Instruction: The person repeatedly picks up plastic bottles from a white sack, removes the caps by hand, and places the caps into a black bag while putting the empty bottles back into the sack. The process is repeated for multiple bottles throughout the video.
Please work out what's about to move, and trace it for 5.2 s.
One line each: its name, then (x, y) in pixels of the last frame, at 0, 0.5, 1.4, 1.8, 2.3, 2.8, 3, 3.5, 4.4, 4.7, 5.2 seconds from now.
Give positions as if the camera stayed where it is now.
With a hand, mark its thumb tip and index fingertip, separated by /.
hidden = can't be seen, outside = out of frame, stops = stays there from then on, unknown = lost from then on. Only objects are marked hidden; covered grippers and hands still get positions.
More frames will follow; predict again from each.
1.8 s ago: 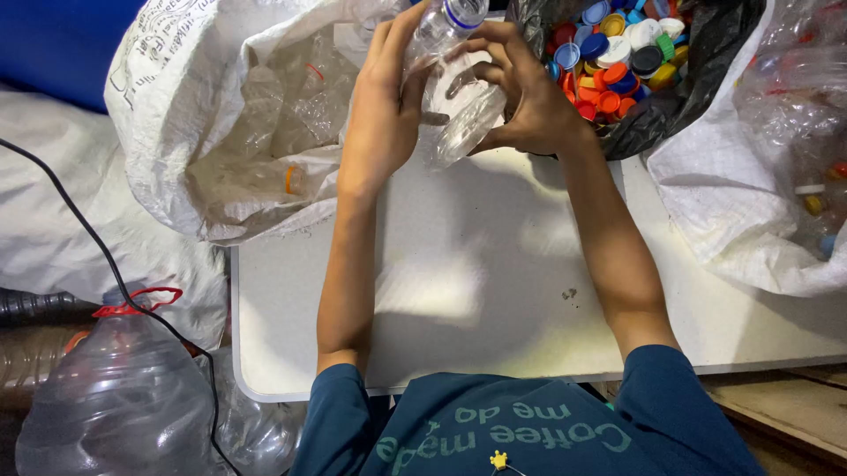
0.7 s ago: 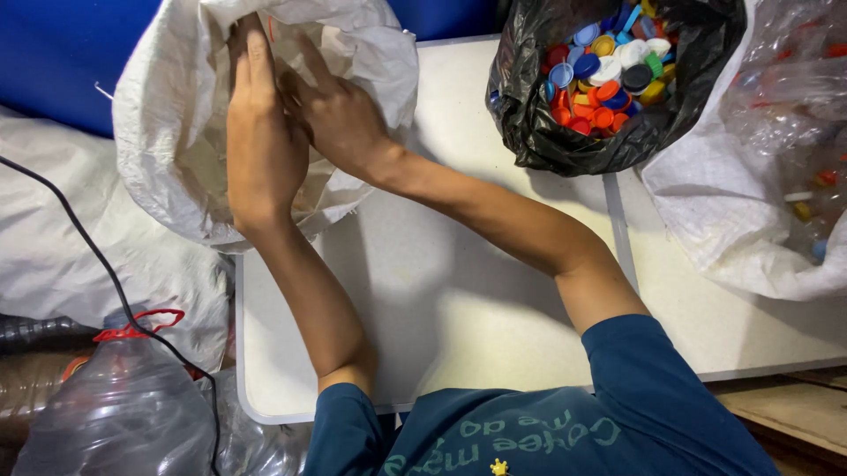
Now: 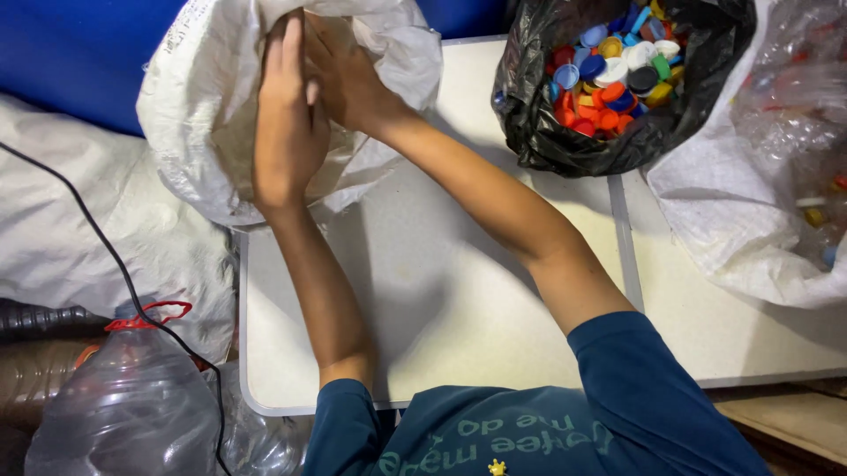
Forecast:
clear bottle with yellow neck ring: hidden hidden hidden outside outside outside outside outside (725, 115) (600, 152) (527, 134)
black bottle cap: hidden hidden hidden (790, 114) (786, 172) (782, 197) (773, 197) (759, 186) outside (710, 106) hidden
left hand: (312, 91)/(291, 22) (367, 97)/(352, 42) outside (842, 211)/outside (821, 195)/outside (816, 184)/(805, 135) (805, 184)/(796, 135) (826, 213)/outside (764, 163)/(775, 102) (630, 186)/(616, 130) (553, 161)/(539, 116)
right hand: (312, 84)/(294, 47) (359, 158)/(332, 129) outside (843, 117)/outside outside (846, 114)/outside outside outside outside (691, 120)/(704, 86) (579, 81)/(582, 94)

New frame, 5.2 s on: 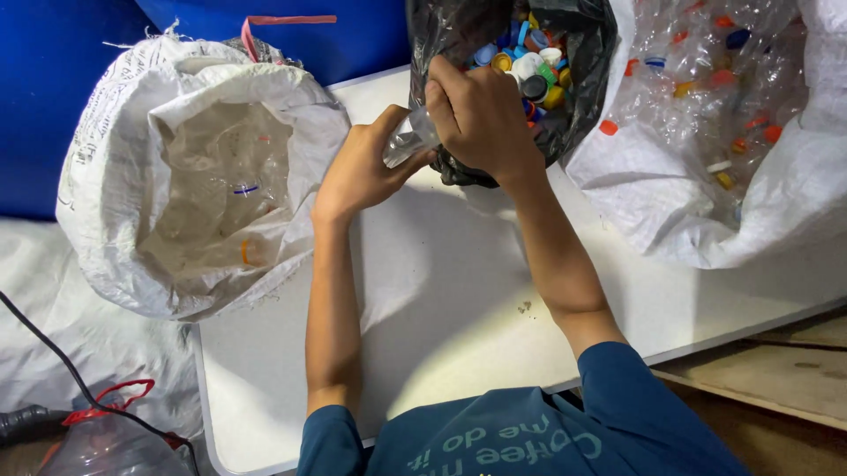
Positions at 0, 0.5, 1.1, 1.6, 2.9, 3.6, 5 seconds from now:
clear bottle with yellow neck ring: (408, 138) (402, 159) (411, 154) (411, 154) (425, 167) (418, 177) (420, 211)
black bottle cap: hidden hidden hidden hidden hidden (454, 87) (573, 27)
left hand: (436, 156)/(415, 119) (440, 160)/(417, 145) (445, 164)/(421, 127) (444, 164)/(418, 134) (446, 157)/(442, 100) (408, 155)/(436, 106) (524, 99)/(522, 47)
right hand: (431, 82)/(441, 92) (431, 78)/(449, 96) (433, 83)/(447, 93) (434, 81)/(446, 92) (442, 66)/(452, 64) (451, 102)/(442, 83) (565, 48)/(571, 11)

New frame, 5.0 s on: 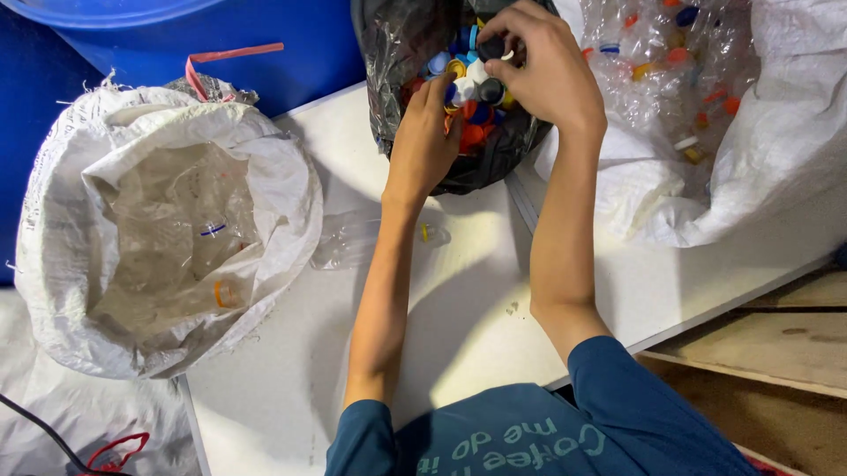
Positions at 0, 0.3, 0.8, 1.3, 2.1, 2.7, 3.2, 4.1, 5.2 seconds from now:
clear bottle with yellow neck ring: (364, 239) (364, 239) (364, 239) (363, 237) (374, 161) (319, 149) (306, 181) hidden (186, 199)
black bottle cap: (491, 49) (470, 63) hidden hidden hidden hidden hidden hidden hidden
left hand: (459, 119)/(448, 71) (453, 133)/(449, 103) (410, 200)/(406, 184) (398, 252)/(400, 222) (380, 146)/(356, 123) (287, 117)/(258, 98) (280, 185)/(234, 166) (153, 272)/(86, 189) (212, 250)/(136, 200)
right hand: (487, 69)/(486, 35) (502, 60)/(488, 47) (521, 26)/(538, 22) (489, 31)/(490, 31) (381, 100)/(369, 89) (384, 85)/(343, 110) (361, 195)/(341, 163) (187, 222)/(153, 217) (199, 223)/(157, 162)

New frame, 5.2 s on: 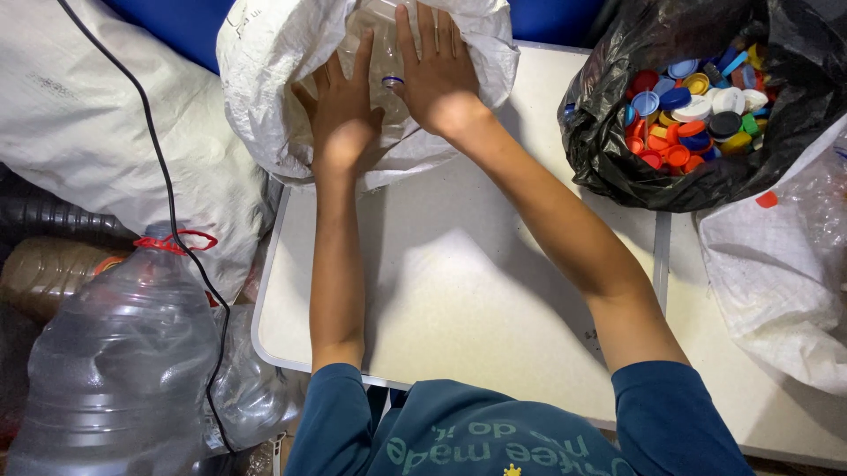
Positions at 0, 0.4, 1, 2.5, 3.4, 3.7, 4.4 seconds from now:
crumpled clear bottle with red neck ring: hidden hidden hidden outside (731, 202) (685, 166) (646, 191)
left hand: (386, 119)/(367, 30) (404, 125)/(391, 64) (690, 266)/(738, 247) outside (717, 209)/(716, 174) (689, 168)/(673, 144) (689, 157)/(663, 166)
right hand: (389, 86)/(402, 6) (427, 145)/(411, 101) (846, 238)/outside outside (752, 134)/(756, 166) (711, 103)/(714, 134) (706, 110)/(708, 143)

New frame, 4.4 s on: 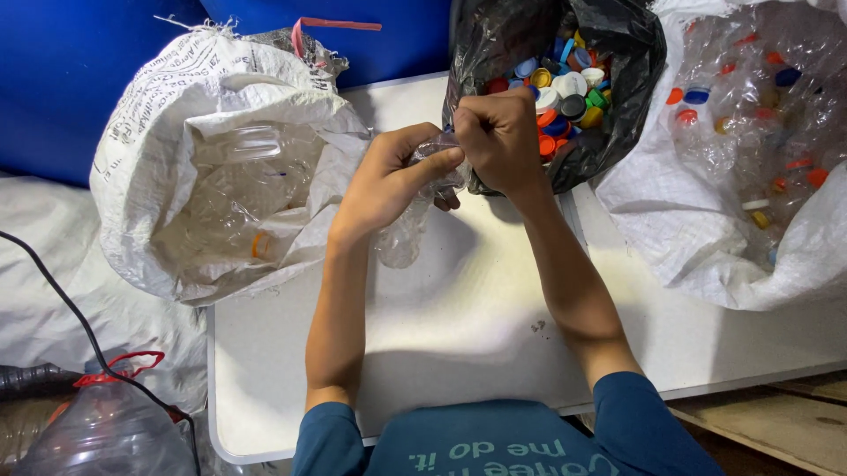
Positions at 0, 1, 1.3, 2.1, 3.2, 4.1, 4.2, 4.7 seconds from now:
crumpled clear bottle with red neck ring: (417, 198) (417, 220) (420, 238) (407, 222) (418, 223) (478, 155) (479, 167) (479, 150)
red bottle cap: hidden (455, 132) (460, 160) (547, 110) hidden hidden hidden hidden
left hand: (455, 154)/(450, 165) (441, 195)/(451, 179) (442, 230)/(449, 218) (523, 176)/(521, 131) (418, 240)/(426, 204) (466, 219)/(480, 188) (464, 232)/(491, 217) (489, 184)/(488, 182)
right hand: (458, 111)/(482, 132) (453, 141)/(443, 122) (461, 171)/(450, 152) (552, 114)/(545, 90) (470, 158)/(462, 131) (462, 154)/(491, 122) (477, 179)/(449, 134) (467, 79)/(489, 109)

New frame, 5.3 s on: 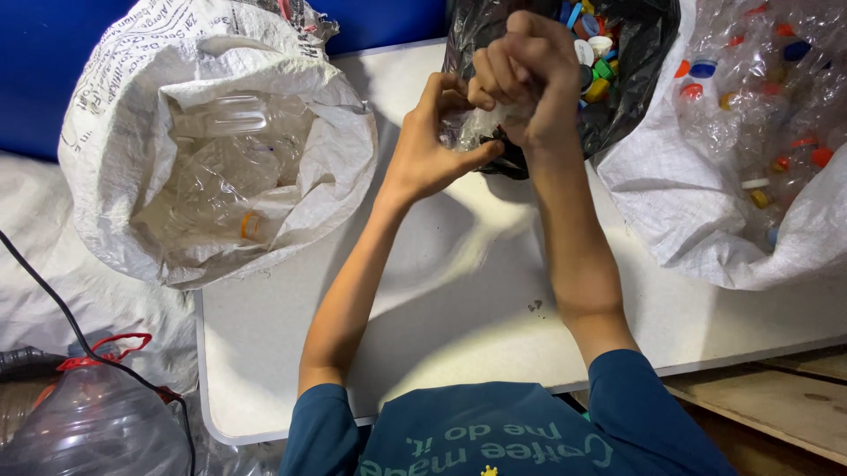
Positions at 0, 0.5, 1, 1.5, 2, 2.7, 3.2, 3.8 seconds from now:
crumpled clear bottle with red neck ring: (484, 122) (477, 200) (481, 185) (475, 134) (472, 131) (477, 175) (477, 135) (474, 132)
left hand: (485, 139)/(458, 92) (485, 138)/(527, 238) (487, 183)/(511, 190) (454, 106)/(488, 141) (441, 94)/(477, 121) (449, 170)/(501, 173) (506, 172)/(492, 148) (502, 158)/(477, 134)
right hand: (513, 37)/(534, 77) (572, 144)/(571, 138) (541, 153)/(563, 145) (503, 34)/(523, 76) (514, 34)/(528, 75) (550, 88)/(555, 114) (525, 44)/(538, 92) (517, 27)/(522, 79)

